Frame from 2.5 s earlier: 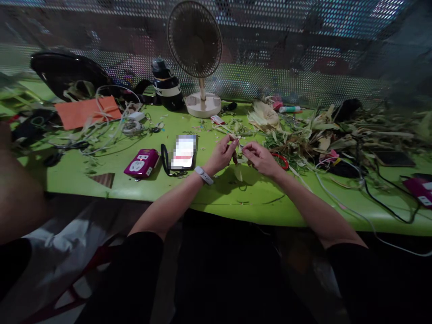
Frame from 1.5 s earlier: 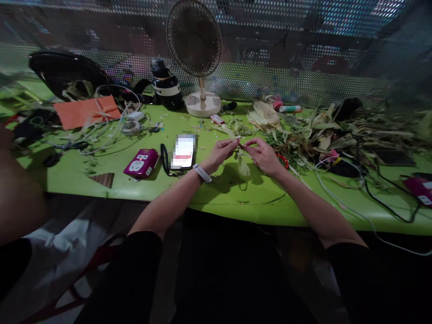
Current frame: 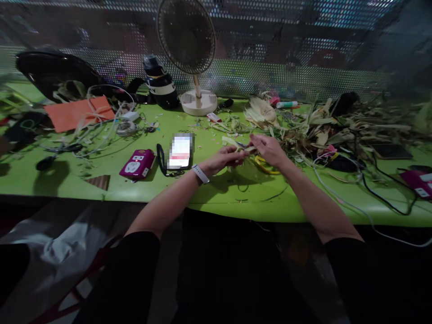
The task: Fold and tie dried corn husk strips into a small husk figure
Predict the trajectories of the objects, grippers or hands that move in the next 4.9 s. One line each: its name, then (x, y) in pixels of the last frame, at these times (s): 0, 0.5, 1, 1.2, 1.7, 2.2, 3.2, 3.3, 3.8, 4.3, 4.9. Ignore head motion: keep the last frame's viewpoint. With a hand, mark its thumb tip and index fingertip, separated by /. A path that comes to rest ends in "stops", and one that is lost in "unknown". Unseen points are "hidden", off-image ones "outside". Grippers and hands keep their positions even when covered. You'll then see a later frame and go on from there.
small corn husk figure: (243, 150) (236, 140) (235, 141) (232, 142) (234, 141) (232, 136) (233, 141) (233, 141) (232, 140) (243, 149) (245, 151)
left hand: (248, 153)/(245, 156) (243, 142)/(243, 146) (241, 139)/(242, 140) (239, 137)/(241, 140) (238, 141)/(239, 138) (235, 135)/(237, 132) (243, 144)/(235, 155) (244, 145)/(235, 156) (240, 146)/(233, 154) (247, 156)/(245, 158) (249, 158)/(245, 163)
right hand: (249, 137)/(249, 149) (254, 134)/(255, 139) (235, 158)/(237, 163) (233, 163)/(238, 167) (234, 157)/(238, 162) (239, 151)/(238, 152) (247, 139)/(251, 147) (248, 138)/(252, 146) (253, 136)/(258, 142) (242, 144)/(244, 145) (244, 138)/(249, 143)

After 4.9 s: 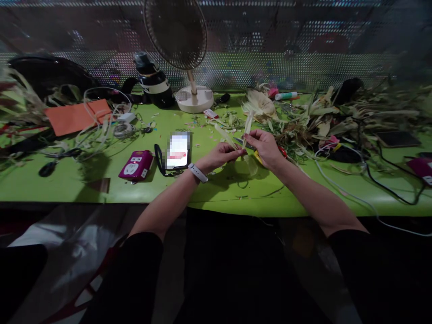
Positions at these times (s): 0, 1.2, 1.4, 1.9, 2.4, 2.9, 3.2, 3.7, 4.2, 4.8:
small corn husk figure: (243, 147) (242, 151) (243, 150) (238, 147) (238, 147) (235, 141) (238, 143) (234, 136) (234, 136) (236, 139)
left hand: (247, 154)/(243, 159) (251, 165)/(245, 169) (251, 163)/(245, 169) (245, 148)/(239, 156) (246, 148)/(244, 154) (236, 135)/(233, 142) (238, 138)/(234, 141) (240, 139)/(236, 142) (231, 131)/(231, 136) (238, 135)/(237, 140)
right hand: (241, 134)/(247, 138) (236, 144)/(238, 145) (238, 138)/(238, 144) (246, 146)/(250, 149) (245, 132)/(252, 136) (237, 146)/(241, 149) (237, 146)/(243, 150) (235, 150)/(243, 154) (240, 146)/(247, 150) (241, 142)/(249, 145)

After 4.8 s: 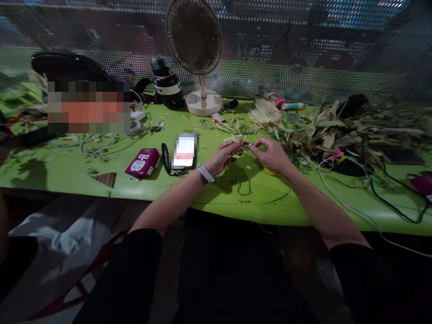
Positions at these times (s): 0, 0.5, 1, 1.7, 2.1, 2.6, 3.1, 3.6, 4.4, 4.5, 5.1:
small corn husk figure: (243, 144) (244, 141) (240, 151) (246, 146) (251, 148) (252, 151) (245, 142) (247, 148) (245, 143) stops
left hand: (245, 140)/(243, 145) (244, 140)/(242, 141) (248, 145)/(243, 150) (251, 152)/(250, 150) (257, 158)/(251, 163) (255, 165)/(249, 167) (240, 138)/(243, 140) (245, 139)/(251, 142) (247, 142)/(245, 145) (246, 143)/(243, 145) (249, 144)/(243, 150)
right hand: (247, 147)/(255, 151) (248, 144)/(252, 146) (234, 163)/(243, 167) (258, 136)/(258, 145) (247, 144)/(244, 146) (245, 144)/(244, 147) (251, 145)/(252, 149) (248, 150)/(249, 155) stops

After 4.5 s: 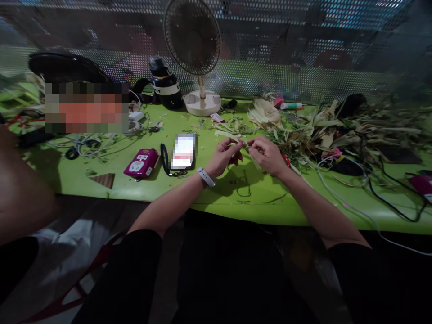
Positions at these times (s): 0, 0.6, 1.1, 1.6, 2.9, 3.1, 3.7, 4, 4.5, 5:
small corn husk figure: (244, 143) (242, 141) (238, 139) (242, 142) (250, 150) (248, 152) (237, 140) (235, 141) (241, 144) (244, 141)
left hand: (245, 143)/(241, 145) (248, 144)/(242, 151) (241, 137)/(236, 145) (244, 140)/(241, 145) (258, 164)/(248, 170) (257, 168)/(246, 176) (237, 134)/(240, 135) (237, 136)/(235, 138) (241, 147)/(246, 145) (243, 143)/(242, 143)
right hand: (249, 149)/(253, 154) (247, 149)/(251, 154) (241, 149)/(250, 157) (251, 143)/(248, 135) (242, 150)/(240, 155) (242, 151)/(238, 152) (235, 155)/(238, 153) (238, 152)/(240, 158) (243, 150)/(244, 151) (248, 143)/(252, 147)

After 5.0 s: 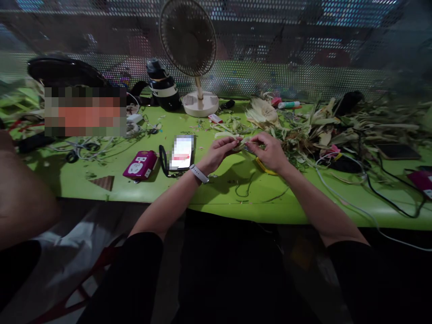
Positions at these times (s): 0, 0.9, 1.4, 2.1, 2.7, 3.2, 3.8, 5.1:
left hand: (241, 143)/(240, 143) (242, 146)/(237, 140) (239, 145)/(237, 139) (239, 140)/(238, 140) (237, 140)/(237, 140) (236, 140)/(236, 135) (234, 142)/(231, 140) (240, 143)/(236, 142)
right hand: (246, 142)/(250, 146) (245, 144)/(248, 148) (241, 148)/(244, 153) (248, 142)/(251, 148) (251, 150)/(245, 144) (252, 145)/(248, 134) (246, 145)/(246, 143) (245, 141)/(248, 149)

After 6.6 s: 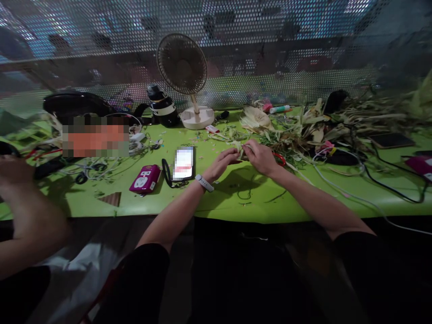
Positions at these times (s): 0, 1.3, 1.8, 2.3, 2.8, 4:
small corn husk figure: (240, 149) (237, 149) (232, 144) (240, 150) (236, 146) (239, 148)
left hand: (241, 155)/(242, 156) (235, 145)/(232, 149) (228, 140)/(224, 144) (244, 157)/(239, 156) (240, 150)/(234, 153) (242, 153)/(234, 152)
right hand: (242, 146)/(242, 148) (239, 147)/(242, 151) (236, 150)/(241, 140) (245, 142)/(243, 143) (241, 145)/(245, 139) (241, 150)/(247, 156)

